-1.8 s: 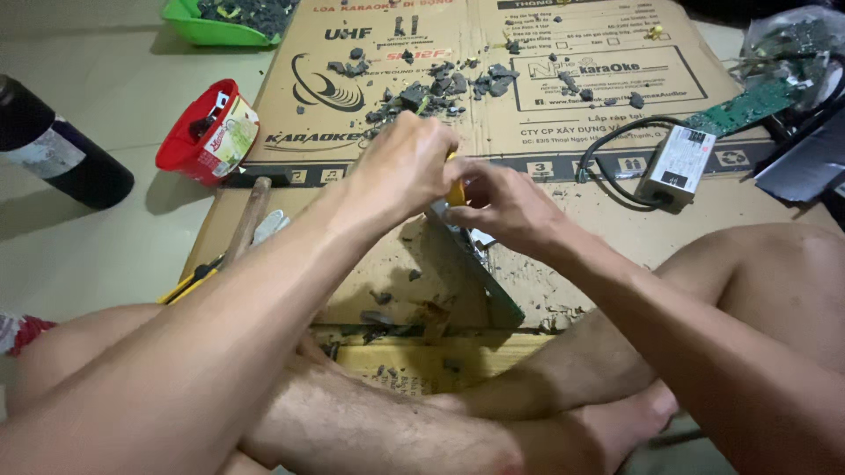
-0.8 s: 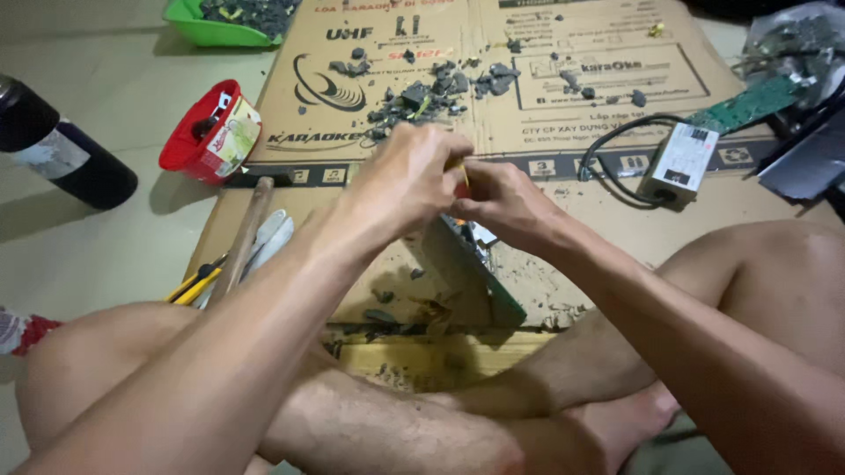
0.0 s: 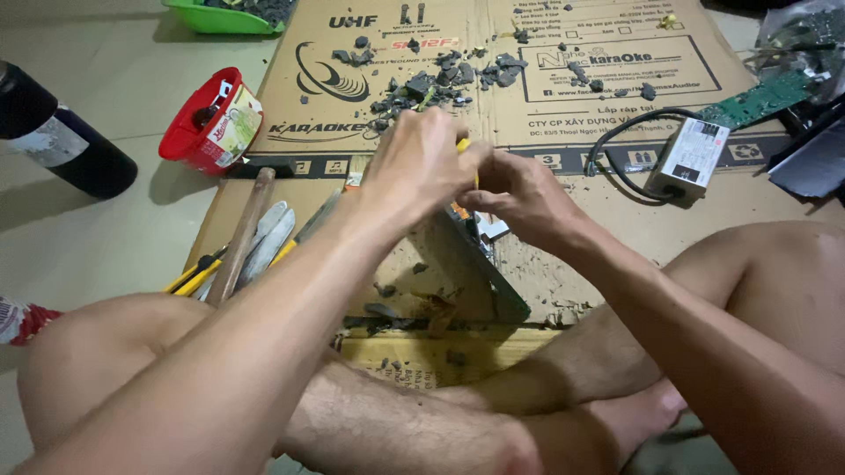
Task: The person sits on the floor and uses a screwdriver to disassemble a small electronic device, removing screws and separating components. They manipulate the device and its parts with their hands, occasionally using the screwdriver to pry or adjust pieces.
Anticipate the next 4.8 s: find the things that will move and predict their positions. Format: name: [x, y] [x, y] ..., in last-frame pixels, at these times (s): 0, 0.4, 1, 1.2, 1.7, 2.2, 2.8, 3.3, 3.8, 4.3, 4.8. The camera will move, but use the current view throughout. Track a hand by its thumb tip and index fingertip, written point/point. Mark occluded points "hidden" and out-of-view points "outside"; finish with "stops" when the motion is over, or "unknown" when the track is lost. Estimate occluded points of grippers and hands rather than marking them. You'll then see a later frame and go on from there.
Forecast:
yellow and red screwdriver: [469, 172] [470, 183] [468, 170] [464, 179] [470, 175] [472, 173] [472, 179] [489, 180] [494, 162] [476, 160] [466, 166]
left hand: [474, 155]/[463, 171] [497, 147]/[452, 184] [478, 170]/[473, 170] [458, 160]/[473, 138] [470, 171]/[481, 159] [475, 167]/[476, 164] [475, 181]/[476, 171] [487, 222]/[489, 185] [501, 180]/[507, 157] [481, 187]/[486, 172] [477, 176]/[462, 176]
right hand: [458, 203]/[458, 180] [461, 211]/[471, 187] [467, 202]/[468, 192] [466, 204]/[463, 196] [467, 205]/[462, 191] [468, 208]/[460, 190] [457, 219]/[457, 193] [474, 216]/[478, 217] [475, 222]/[481, 217] [454, 208]/[464, 205] [452, 219]/[467, 188]

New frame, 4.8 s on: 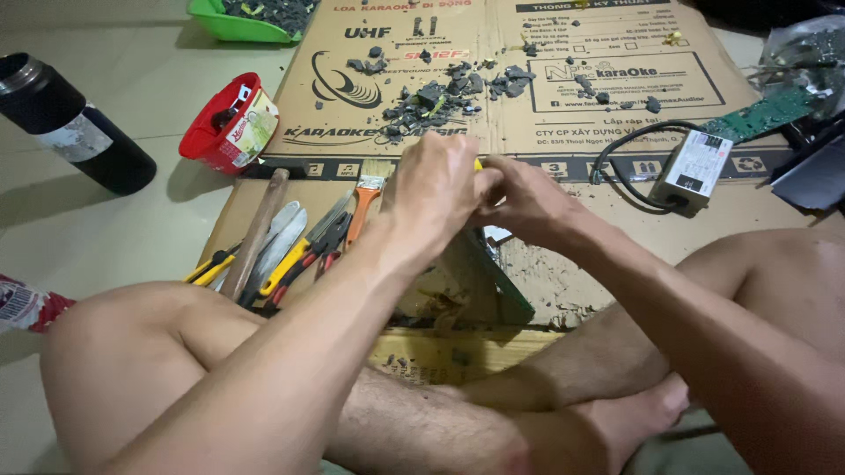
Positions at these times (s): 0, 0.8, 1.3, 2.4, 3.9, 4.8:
yellow and red screwdriver: [478, 168] [489, 175] [466, 194] [480, 173] [375, 230] [458, 199]
green circuit board with metal heat sink: [494, 265] [498, 262] [494, 262] [497, 262] [484, 243] [486, 247]
left hand: [488, 177]/[474, 177] [483, 177]/[496, 166] [464, 197]/[476, 193] [483, 175]/[463, 181] [336, 208]/[336, 227] [467, 179]/[450, 178]
right hand: [463, 219]/[478, 190] [466, 213]/[469, 202] [479, 232]/[473, 201] [474, 220]/[481, 207] [489, 246]/[495, 245] [514, 256]/[519, 243]

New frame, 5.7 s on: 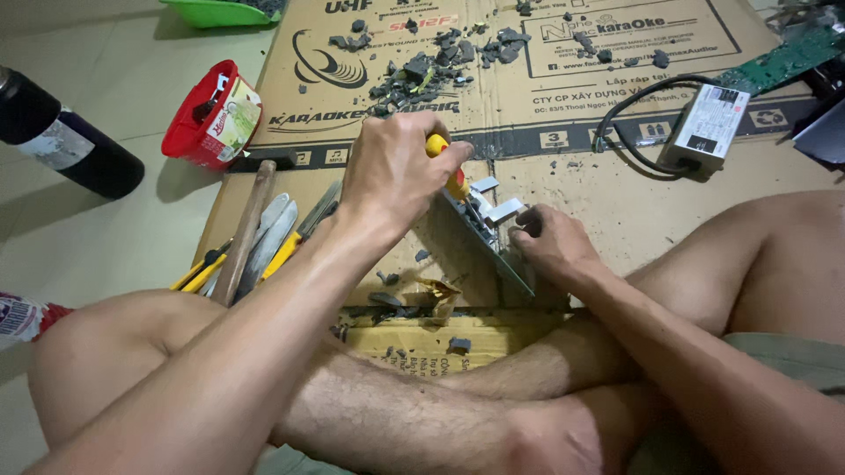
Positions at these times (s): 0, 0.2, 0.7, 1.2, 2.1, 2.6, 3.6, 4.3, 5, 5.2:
yellow and red screwdriver: [453, 177] [458, 179] [452, 180] [450, 178] [444, 178] [473, 170] [487, 146] [458, 153] [463, 161] [461, 167]
green circuit board with metal heat sink: [486, 230] [487, 229] [486, 230] [485, 231] [485, 228] [489, 231] [494, 245] [488, 246] stops
left hand: [459, 147]/[447, 152] [463, 149]/[452, 154] [462, 154]/[448, 161] [462, 157]/[448, 158] [444, 149]/[435, 156] [488, 150]/[477, 158] [492, 149]/[485, 138] [470, 158]/[461, 126] [462, 160]/[478, 135] [471, 153]/[455, 162]
right hand: [514, 236]/[517, 224] [515, 236]/[518, 225] [514, 234]/[517, 223] [513, 235]/[516, 224] [514, 237]/[516, 227] [481, 221]/[495, 205] [478, 201]/[486, 208] [464, 205]/[465, 205] [472, 198]/[473, 201] [469, 202]/[472, 199]

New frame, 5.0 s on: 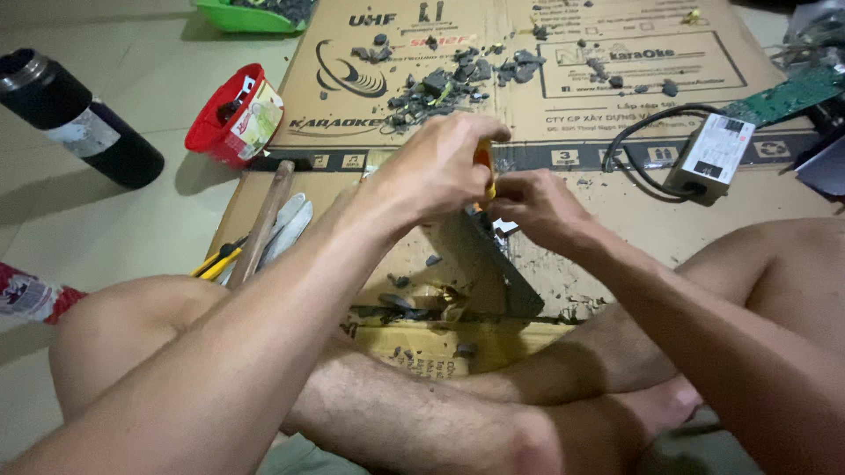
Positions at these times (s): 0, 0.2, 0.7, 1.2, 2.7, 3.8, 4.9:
yellow and red screwdriver: [485, 169] [482, 175] [496, 174] [490, 179] [486, 169] [481, 193] [488, 179]
left hand: [484, 168]/[501, 146] [493, 162]/[476, 170] [490, 175]/[506, 159] [495, 179]/[504, 157] [494, 176]/[497, 161] [484, 179]/[502, 169] [491, 174]/[491, 168]

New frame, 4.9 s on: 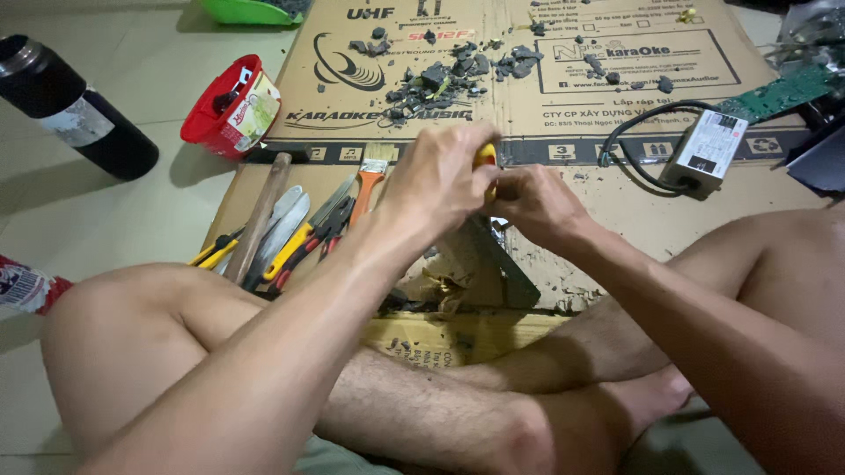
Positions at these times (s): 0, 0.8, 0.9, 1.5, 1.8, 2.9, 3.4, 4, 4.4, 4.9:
yellow and red screwdriver: [487, 169] [479, 168] [482, 173] [490, 155] [496, 160] [490, 161] [486, 175] [440, 163] [358, 200] [372, 223]
green circuit board with metal heat sink: [500, 248] [498, 249] [501, 251] [499, 246] [499, 244] [499, 246] [490, 232] stops
left hand: [491, 164]/[490, 158] [510, 176]/[495, 158] [485, 193]/[499, 171] [503, 175]/[489, 159] [509, 186]/[498, 156] [503, 198]/[493, 178] [496, 214]/[492, 211] [474, 192]/[466, 193] [414, 216]/[409, 219] [423, 241]/[418, 249]
right hand: [478, 208]/[478, 210] [487, 210]/[495, 212] [482, 213]/[481, 215] [486, 202]/[486, 204] [486, 204]/[484, 206] [483, 191]/[489, 161] [515, 228]/[506, 215] [504, 230]/[500, 226] [498, 236]/[496, 234] [494, 236]/[497, 232]

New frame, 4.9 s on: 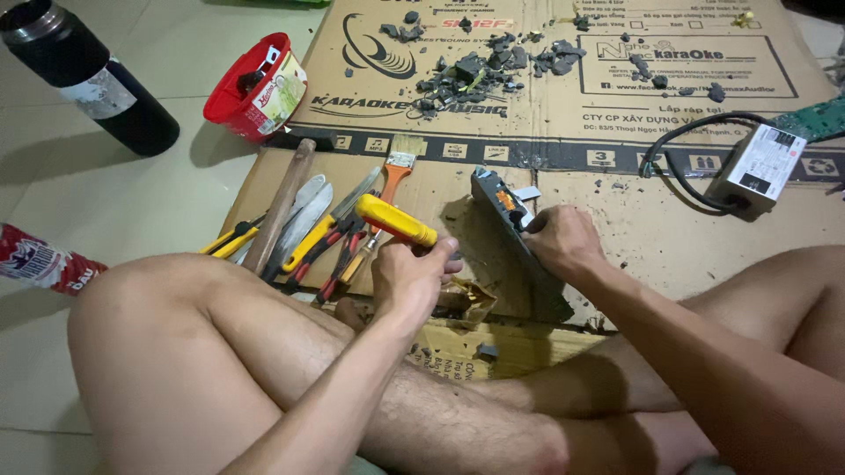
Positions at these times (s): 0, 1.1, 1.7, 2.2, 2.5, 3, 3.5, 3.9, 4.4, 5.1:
yellow and red screwdriver: [401, 224] [434, 236] [432, 234] [443, 222] [409, 223] [423, 218] [403, 290] stops
green circuit board with metal heat sink: [515, 231] [502, 218] [505, 205] [508, 226] [481, 239] [490, 249] [499, 265] [489, 255] [475, 245] [492, 268]
left hand: [455, 247]/[447, 254] [385, 234]/[412, 237] [215, 122]/[237, 99] [444, 263]/[433, 242] [414, 259]/[402, 259] [428, 244]/[428, 224] [510, 198]/[495, 218] [476, 214]/[467, 220] [457, 222]/[446, 220] [465, 226]/[458, 220]
right hand: [522, 242]/[523, 238] [418, 242]/[409, 215] [479, 213]/[468, 213] [514, 281]/[515, 266] [493, 295]/[512, 266] [511, 262]/[538, 247] [507, 288]/[523, 257] [494, 285]/[504, 244] [490, 284]/[493, 268] [481, 233]/[494, 226]

